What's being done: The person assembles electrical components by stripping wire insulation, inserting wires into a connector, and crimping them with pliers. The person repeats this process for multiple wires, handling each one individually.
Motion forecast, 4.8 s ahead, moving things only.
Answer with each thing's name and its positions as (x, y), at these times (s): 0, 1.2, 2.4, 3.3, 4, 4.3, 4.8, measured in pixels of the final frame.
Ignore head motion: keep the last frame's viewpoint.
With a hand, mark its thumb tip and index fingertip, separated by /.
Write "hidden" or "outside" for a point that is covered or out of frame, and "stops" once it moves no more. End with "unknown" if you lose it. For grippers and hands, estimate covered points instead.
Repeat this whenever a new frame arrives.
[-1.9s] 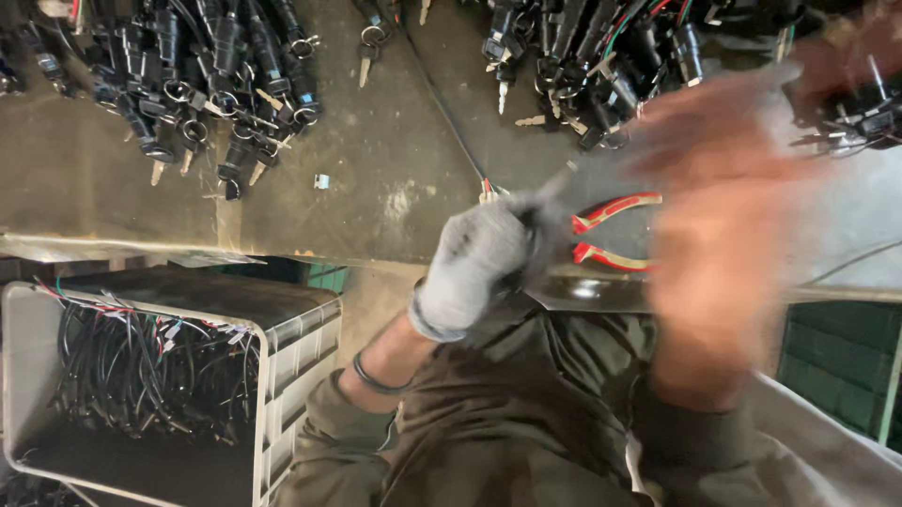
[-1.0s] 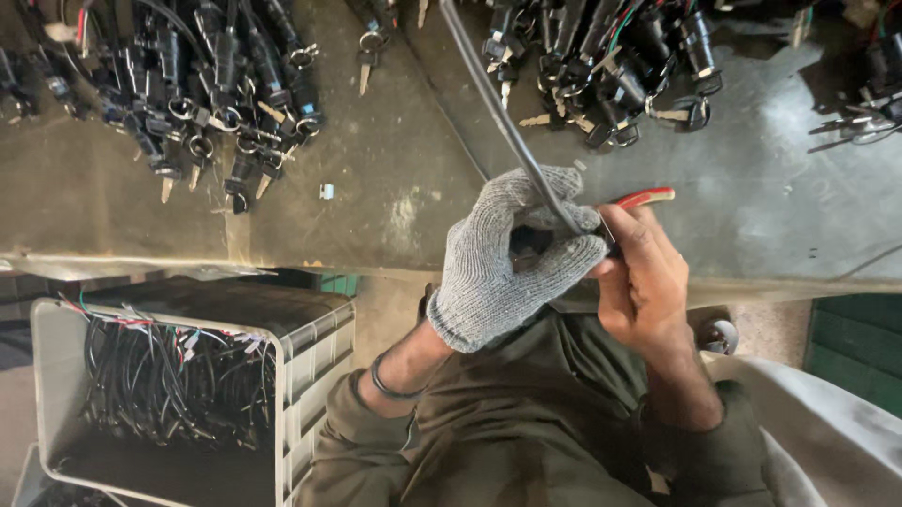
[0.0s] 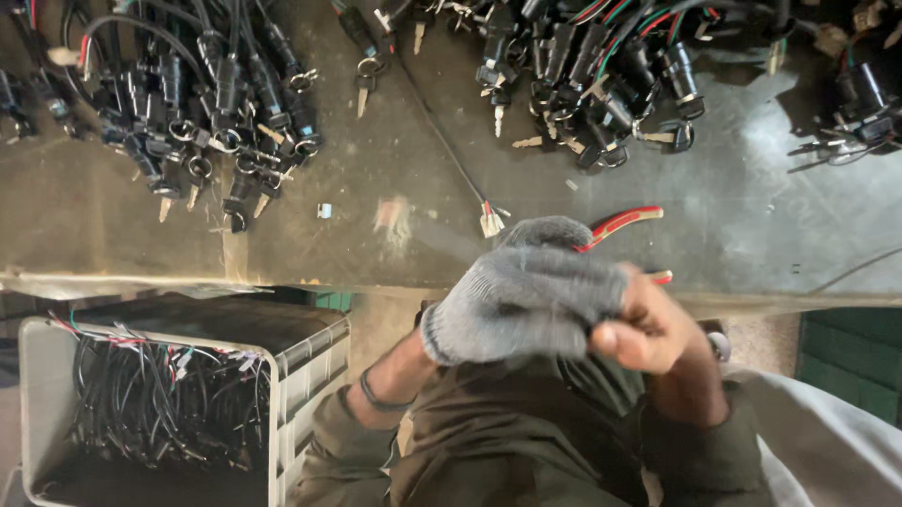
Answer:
red-handled needle-nose pliers: (603, 234) (605, 216) (578, 261) (570, 284) (579, 272) (591, 224) (611, 203)
black ignition switch with cable: (599, 286) (543, 240) (533, 289) (551, 261) (547, 246) (320, 244) hidden
left hand: (576, 346)/(595, 300) (518, 253)/(552, 235) (524, 289)/(510, 213) (518, 290)/(536, 235) (546, 292)/(535, 213) (378, 256)/(321, 188) (568, 246)/(510, 138)
right hand: (603, 341)/(557, 293) (589, 247)/(630, 207) (545, 261)/(565, 237) (548, 298)/(572, 273) (557, 277)/(570, 250) (552, 256)/(609, 201) (627, 164)/(678, 124)

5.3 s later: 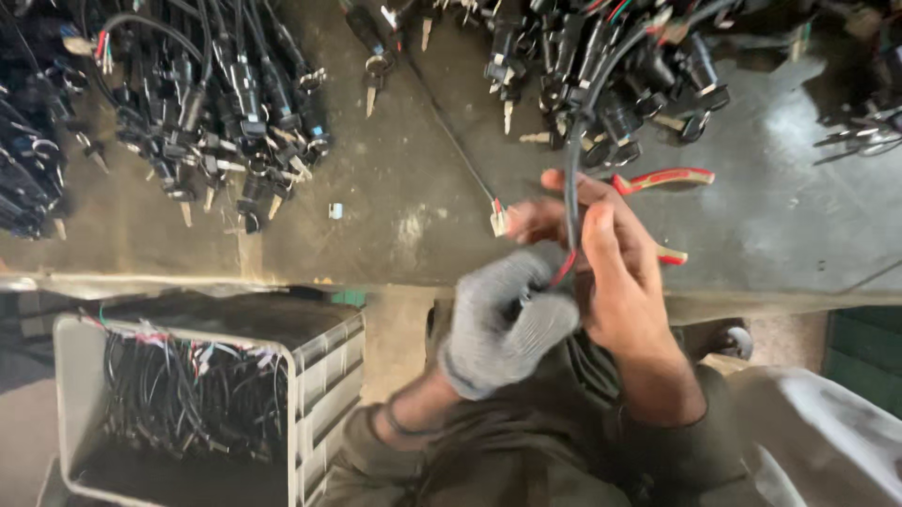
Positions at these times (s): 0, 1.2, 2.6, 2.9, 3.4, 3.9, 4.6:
black ignition switch with cable: (564, 265) (561, 287) (544, 241) (578, 258) (582, 268) (576, 272) (582, 276)
left hand: (561, 308)/(555, 279) (577, 327)/(547, 265) (520, 249)/(545, 219) (552, 279)/(539, 249) (561, 295)/(543, 262) (568, 286)/(553, 244) (565, 307)/(581, 259)
right hand: (606, 212)/(565, 181) (694, 174)/(651, 177) (566, 266)/(569, 201) (562, 273)/(579, 221) (585, 288)/(582, 249) (563, 284)/(564, 245) (571, 287)/(553, 269)

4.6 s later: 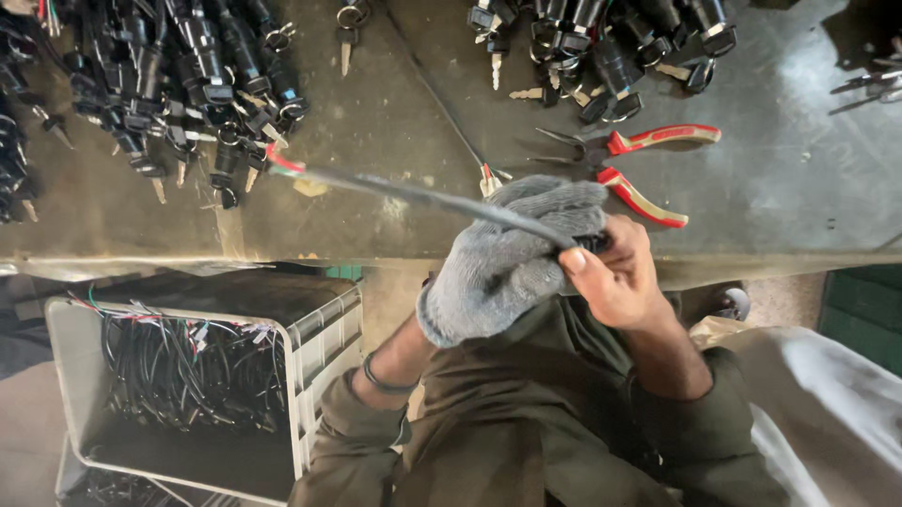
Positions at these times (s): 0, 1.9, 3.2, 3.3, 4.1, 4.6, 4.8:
left hand: (560, 275)/(577, 225) (509, 232)/(513, 195) (554, 252)/(571, 193) (554, 251)/(571, 197) (528, 258)/(569, 204) (550, 271)/(568, 201) (545, 287)/(546, 217)

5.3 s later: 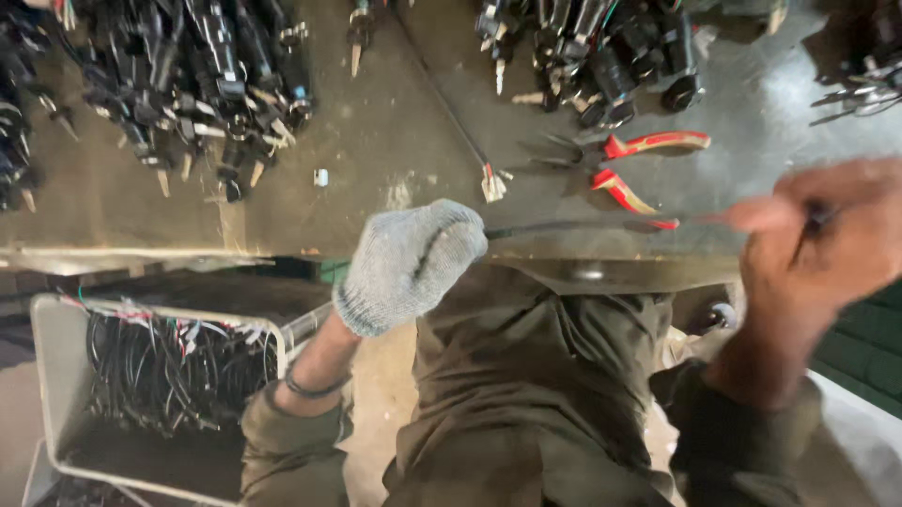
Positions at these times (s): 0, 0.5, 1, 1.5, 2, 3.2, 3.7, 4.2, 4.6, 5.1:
black ignition switch with cable: (662, 221) (541, 235) (565, 243) (526, 231) (562, 243) (552, 243) (564, 225) (538, 273) (507, 250) (487, 214)
left hand: (472, 241)/(473, 226) (508, 236)/(487, 206) (525, 248)/(517, 225) (560, 257)/(537, 209) (534, 270)/(521, 244) (537, 256)/(533, 207) (555, 260)/(551, 219) (522, 310)/(543, 259) (511, 275)/(526, 270) (481, 220)/(501, 193)
right hand: (746, 212)/(794, 197) (541, 262)/(547, 214) (586, 257)/(567, 219) (547, 258)/(555, 210) (586, 255)/(583, 222) (559, 256)/(558, 229) (580, 240)/(565, 246) (536, 296)/(534, 311) (527, 285)/(516, 282) (578, 213)/(641, 152)

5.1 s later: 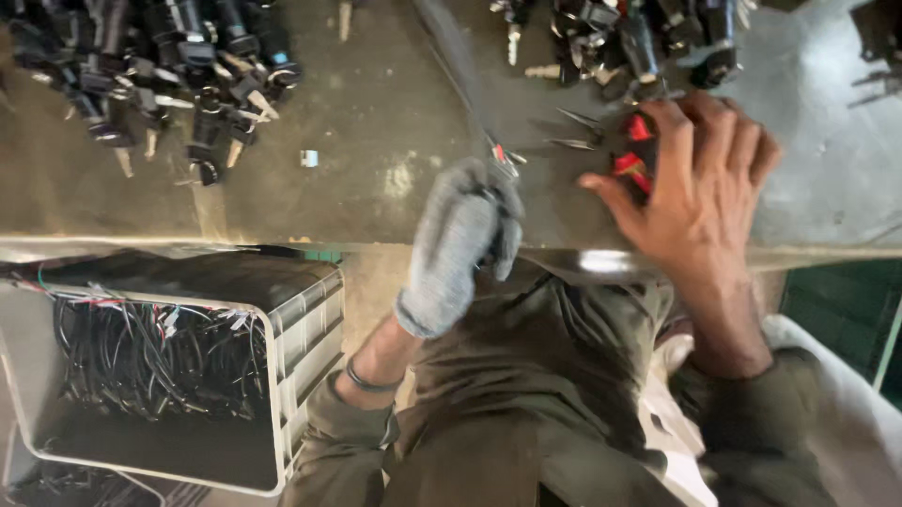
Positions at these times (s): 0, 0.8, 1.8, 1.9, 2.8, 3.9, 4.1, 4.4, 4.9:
red-handled needle-nose pliers: (634, 148) (597, 242) (603, 242) (602, 242) (595, 234) (630, 157) stops
black ignition switch with cable: (490, 197) (556, 253) (551, 240) (551, 236) (565, 230) hidden hidden hidden hidden
black ignition switch with cable: hidden hidden hidden hidden hidden (590, 196) (611, 213) (614, 331) (590, 212)
left hand: (485, 205)/(505, 174) (537, 261)/(544, 203) (561, 264)/(545, 187) (556, 260)/(546, 185) (573, 272)/(550, 178) (601, 234)/(595, 182) (580, 257)/(576, 213) (541, 211)/(554, 159) (508, 227)/(510, 192)
right hand: (582, 193)/(652, 129) (564, 225)/(596, 218) (591, 235)/(607, 218) (590, 237)/(605, 215) (576, 248)/(581, 205) (605, 244)/(648, 130) (712, 208)/(640, 156) (656, 330)/(592, 318) (729, 140)/(676, 149)

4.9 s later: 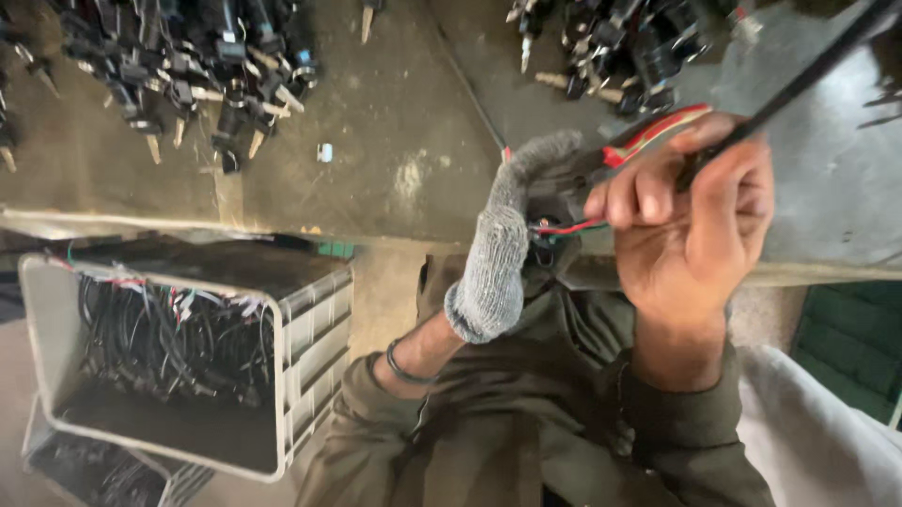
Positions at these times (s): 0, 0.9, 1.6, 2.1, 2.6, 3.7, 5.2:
black ignition switch with cable: (599, 221) (577, 325) (539, 230) (563, 205) (607, 205) (568, 198) (578, 234)
left hand: (518, 233)/(522, 198) (530, 211)/(564, 182) (445, 158)/(522, 130) (510, 195)/(575, 163) (600, 226)/(618, 205) (541, 181)/(596, 151) (579, 245)/(587, 218)
right hand: (735, 153)/(684, 160) (595, 323)/(600, 308) (569, 254)/(596, 256) (574, 228)/(567, 232) (604, 228)/(611, 226) (561, 220)/(579, 150) (591, 255)/(601, 211)

